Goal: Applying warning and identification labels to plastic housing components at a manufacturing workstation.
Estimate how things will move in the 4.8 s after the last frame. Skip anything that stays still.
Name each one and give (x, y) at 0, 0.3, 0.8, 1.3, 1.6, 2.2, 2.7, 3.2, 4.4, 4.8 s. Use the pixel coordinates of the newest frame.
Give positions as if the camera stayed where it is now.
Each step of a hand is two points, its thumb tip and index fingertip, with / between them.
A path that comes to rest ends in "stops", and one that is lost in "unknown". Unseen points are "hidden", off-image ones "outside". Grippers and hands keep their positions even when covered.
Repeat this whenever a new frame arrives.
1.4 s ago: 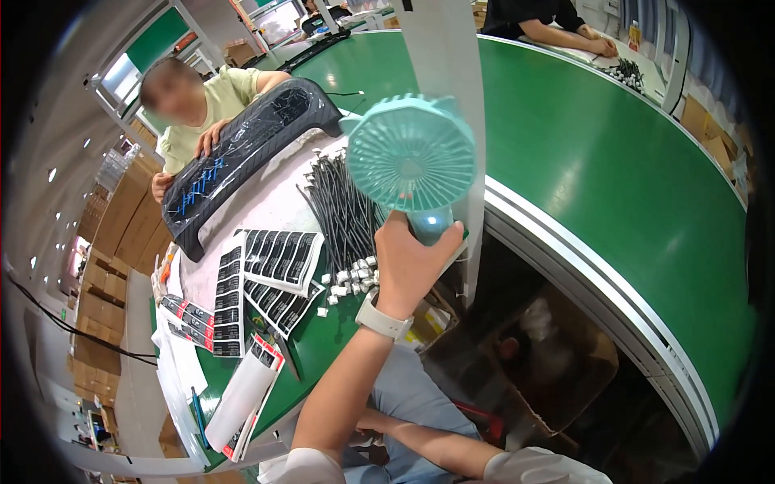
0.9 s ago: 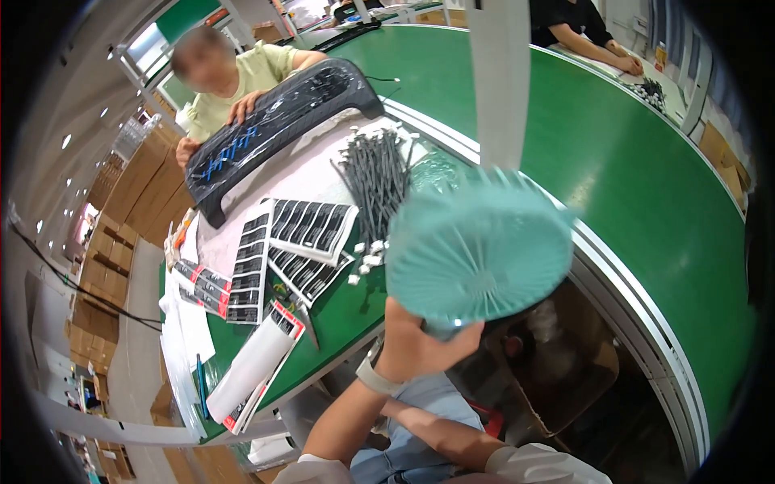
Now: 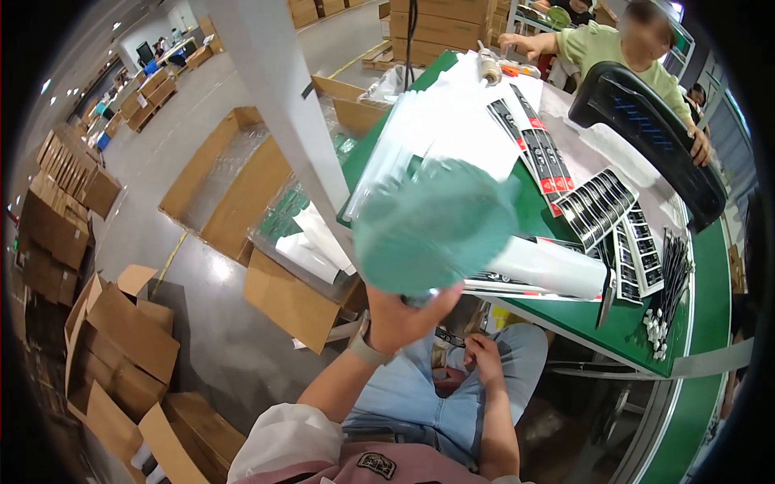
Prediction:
teal handheld fan: (434, 230) (401, 198) (429, 205) (449, 222) (466, 232) (483, 250) (531, 299) (540, 335) (689, 374) (694, 360)
black and red warning label strip: (449, 338) (453, 340) (451, 338) (455, 341) (456, 340) (490, 371) (691, 208) (643, 220) hidden hidden
left hand: (449, 289)/(445, 266) (425, 256)/(415, 237) (446, 272)/(443, 254) (415, 260)/(460, 274) (434, 278)/(468, 281) (447, 289)/(468, 295) (470, 324)/(493, 326) (477, 379)/(489, 344) (659, 386)/(668, 345) (693, 351)/(696, 327)
right hand: (466, 340)/(465, 343) (469, 340)/(467, 344) (468, 341)/(467, 345) (468, 340)/(466, 344) (467, 340)/(466, 344) (529, 382)/(523, 389) (633, 303)/(656, 236) (614, 301)/(622, 244) unknown

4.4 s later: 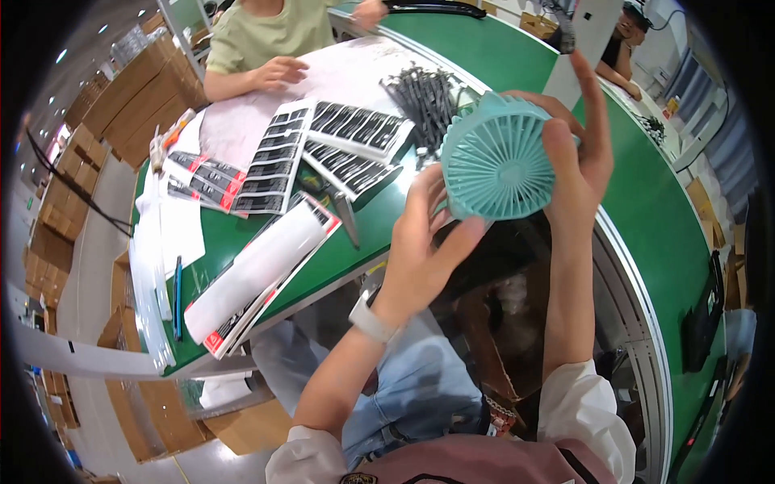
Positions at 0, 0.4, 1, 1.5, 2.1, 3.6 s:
teal handheld fan: (499, 163) (518, 132) (513, 128) stops
black and red warning label strip: (563, 27) (555, 44) (547, 58) (549, 106) (534, 40) hidden
black plastic housing: (702, 317) (702, 317) (702, 317) (702, 317) (702, 317) (693, 266)
left hand: (476, 219)/(451, 168) (505, 128)/(489, 106) (497, 126)/(476, 109) (500, 127)/(469, 102) (498, 103)/(484, 110) (459, 313)/(461, 312)
right hand: (548, 120)/(571, 56) (529, 107)/(552, 59) (526, 107)/(549, 71) (588, 168)/(601, 152) (539, 110)/(550, 66) (698, 312)/(716, 305)

